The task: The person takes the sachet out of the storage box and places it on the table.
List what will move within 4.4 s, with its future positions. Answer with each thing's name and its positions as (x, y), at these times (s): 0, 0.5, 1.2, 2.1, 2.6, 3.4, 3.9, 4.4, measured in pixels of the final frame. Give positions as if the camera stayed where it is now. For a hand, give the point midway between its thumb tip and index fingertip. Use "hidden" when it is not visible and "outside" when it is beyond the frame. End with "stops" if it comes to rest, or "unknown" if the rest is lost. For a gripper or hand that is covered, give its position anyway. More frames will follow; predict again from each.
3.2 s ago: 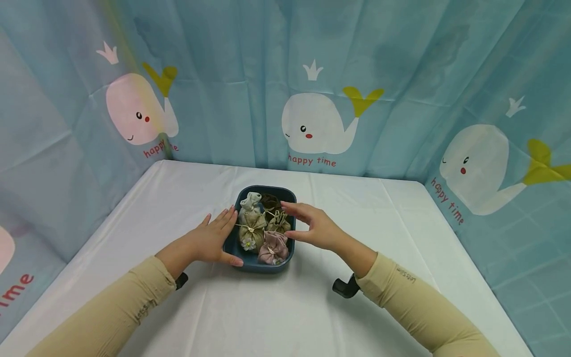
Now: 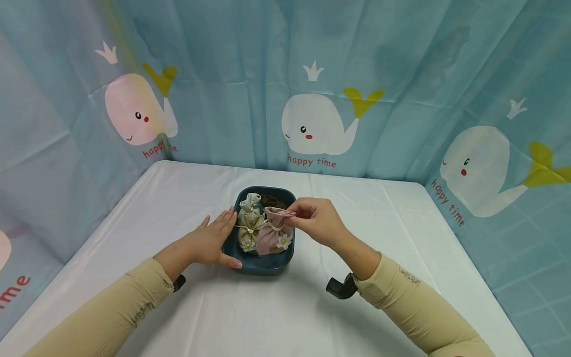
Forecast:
pink drawstring sachet: (274, 233) (283, 226) (318, 209) (344, 206) (341, 208) (344, 214) stops
right hand: (278, 219) (287, 214) (324, 197) (347, 196) (345, 201) (347, 195) (336, 187) (299, 198)

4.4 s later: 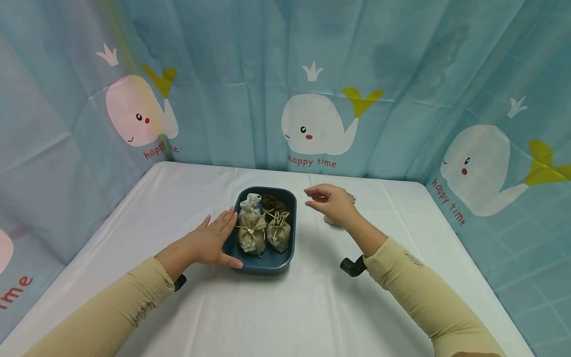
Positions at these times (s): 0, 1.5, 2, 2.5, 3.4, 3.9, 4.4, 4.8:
khaki drawstring sachet: (278, 233) (277, 235) (275, 233) (285, 216) (314, 206) (319, 208) (316, 214) (316, 214)
right hand: (299, 198) (273, 225) (272, 218) (286, 200) (316, 190) (320, 195) (318, 200) (317, 201)

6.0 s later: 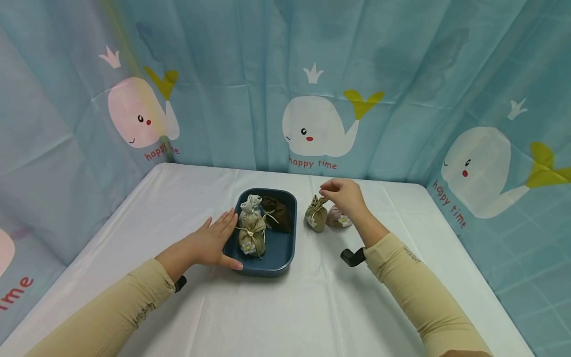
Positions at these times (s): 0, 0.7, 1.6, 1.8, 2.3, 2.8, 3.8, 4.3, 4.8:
khaki drawstring sachet: (252, 237) (252, 237) (252, 237) (252, 237) (251, 238) (250, 240) (257, 236) (270, 225) (288, 213)
right hand: (315, 191) (285, 200) (254, 226) (251, 226) (249, 227) (245, 233) (255, 223) (269, 210) (291, 198)

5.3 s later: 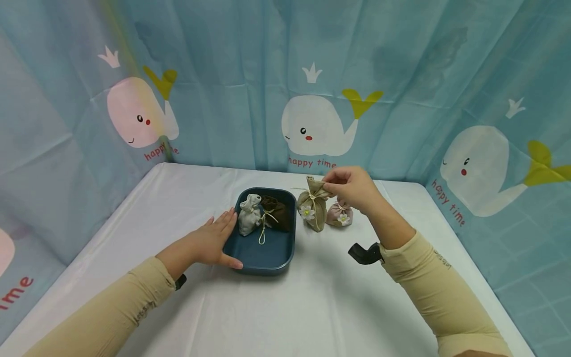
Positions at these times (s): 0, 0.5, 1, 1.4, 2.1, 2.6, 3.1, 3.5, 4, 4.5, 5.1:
khaki drawstring sachet: (312, 203) (339, 196) (359, 195) (367, 199) (373, 204) (367, 216) stops
right hand: (318, 186) (345, 178) (369, 177) (377, 183) (384, 189) (375, 203) (370, 210) (371, 207) (376, 195) (370, 189) (349, 181)

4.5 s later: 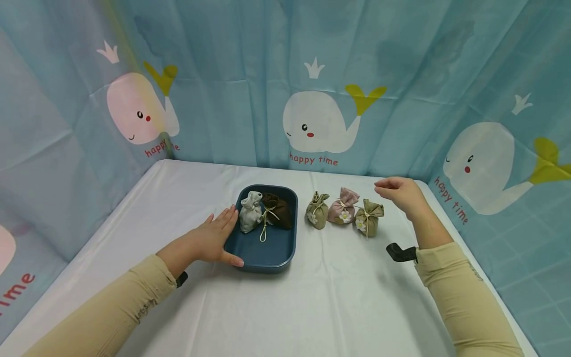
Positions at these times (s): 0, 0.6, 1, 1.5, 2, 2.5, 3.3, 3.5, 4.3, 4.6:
right hand: (372, 186) (351, 179) (333, 177) (307, 178) (282, 184) (268, 192) (264, 201) (265, 201) (275, 191) (281, 186)

